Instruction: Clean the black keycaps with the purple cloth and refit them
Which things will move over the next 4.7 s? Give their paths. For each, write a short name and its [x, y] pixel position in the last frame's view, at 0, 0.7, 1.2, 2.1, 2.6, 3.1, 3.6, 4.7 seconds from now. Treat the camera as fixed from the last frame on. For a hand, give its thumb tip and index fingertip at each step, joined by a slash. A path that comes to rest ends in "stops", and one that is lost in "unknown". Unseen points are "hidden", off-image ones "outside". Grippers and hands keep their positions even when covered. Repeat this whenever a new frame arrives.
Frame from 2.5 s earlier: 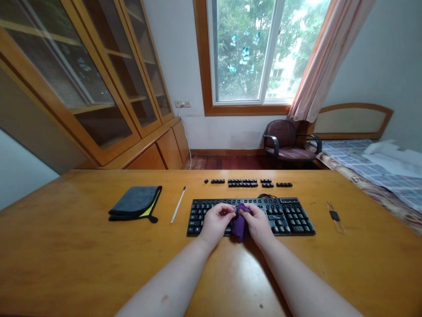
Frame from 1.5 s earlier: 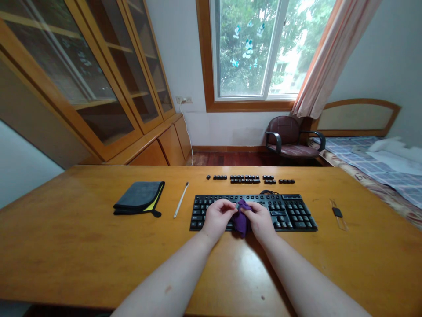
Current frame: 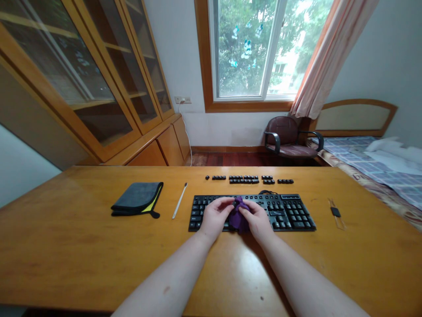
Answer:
left hand: [233, 206]/[234, 200] [235, 210]/[235, 203] [235, 209]/[234, 201] [235, 210]/[235, 202] [234, 210]/[233, 199] [232, 213]/[237, 202] stops
right hand: [240, 208]/[237, 201] [239, 210]/[237, 208] [242, 204]/[239, 201] [241, 207]/[238, 204] [247, 203]/[240, 201] [235, 213]/[234, 206] [238, 208]/[234, 207] [239, 208]/[236, 207]

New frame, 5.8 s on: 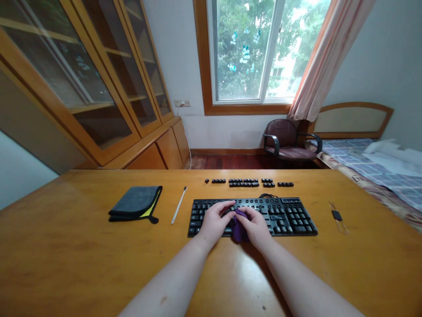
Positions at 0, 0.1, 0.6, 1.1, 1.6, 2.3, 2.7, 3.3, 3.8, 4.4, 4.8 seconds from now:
black keycap: [233, 209] [233, 209] [226, 197] hidden hidden hidden hidden hidden hidden hidden hidden
left hand: [233, 212]/[235, 203] [233, 211]/[234, 204] [226, 199]/[230, 194] [220, 204]/[228, 199] [225, 204]/[228, 203] [224, 206]/[229, 205] [224, 207]/[229, 206] [222, 206]/[230, 200] [219, 204]/[227, 198] [226, 187]/[228, 183] [232, 186]/[233, 184]
right hand: [237, 214]/[236, 215] [237, 214]/[235, 215] [243, 208]/[242, 208] [242, 209]/[241, 209] [242, 209]/[240, 209] [241, 209]/[240, 209] [240, 209]/[240, 210] [240, 210]/[239, 210] stops

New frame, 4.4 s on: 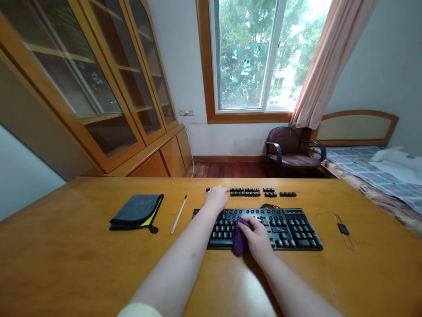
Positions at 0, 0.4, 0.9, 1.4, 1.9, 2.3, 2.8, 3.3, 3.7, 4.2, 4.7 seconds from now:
black keycap: [231, 195] [232, 195] [232, 195] [231, 214] [234, 221] stops
left hand: [227, 196]/[229, 192] [233, 195]/[234, 193] [231, 197]/[232, 196] [232, 218]/[230, 213] [233, 225]/[234, 219] [233, 224]/[231, 216] [233, 226]/[235, 221] stops
right hand: [239, 223]/[238, 224] [239, 222]/[238, 225] [239, 223]/[238, 224] [242, 220]/[237, 215] [238, 225]/[235, 216] [237, 227]/[234, 218] [238, 226]/[236, 225] [241, 222]/[238, 221] [237, 227]/[234, 221] [240, 224]/[237, 225] [241, 222]/[239, 221]

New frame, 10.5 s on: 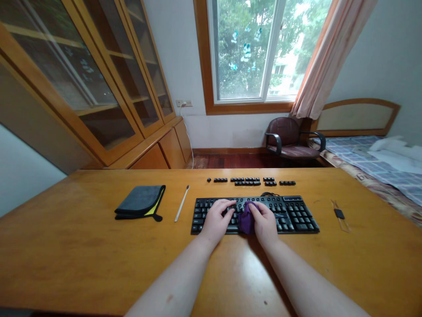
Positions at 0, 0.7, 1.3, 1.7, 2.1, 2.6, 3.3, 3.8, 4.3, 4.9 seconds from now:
left hand: [232, 209]/[236, 202] [229, 201]/[235, 198] [229, 202]/[233, 200] [230, 204]/[233, 202] [231, 205]/[233, 204] [230, 205]/[232, 204] [230, 207]/[234, 207] [233, 215]/[238, 206] [237, 214]/[237, 206] [239, 186]/[236, 184]

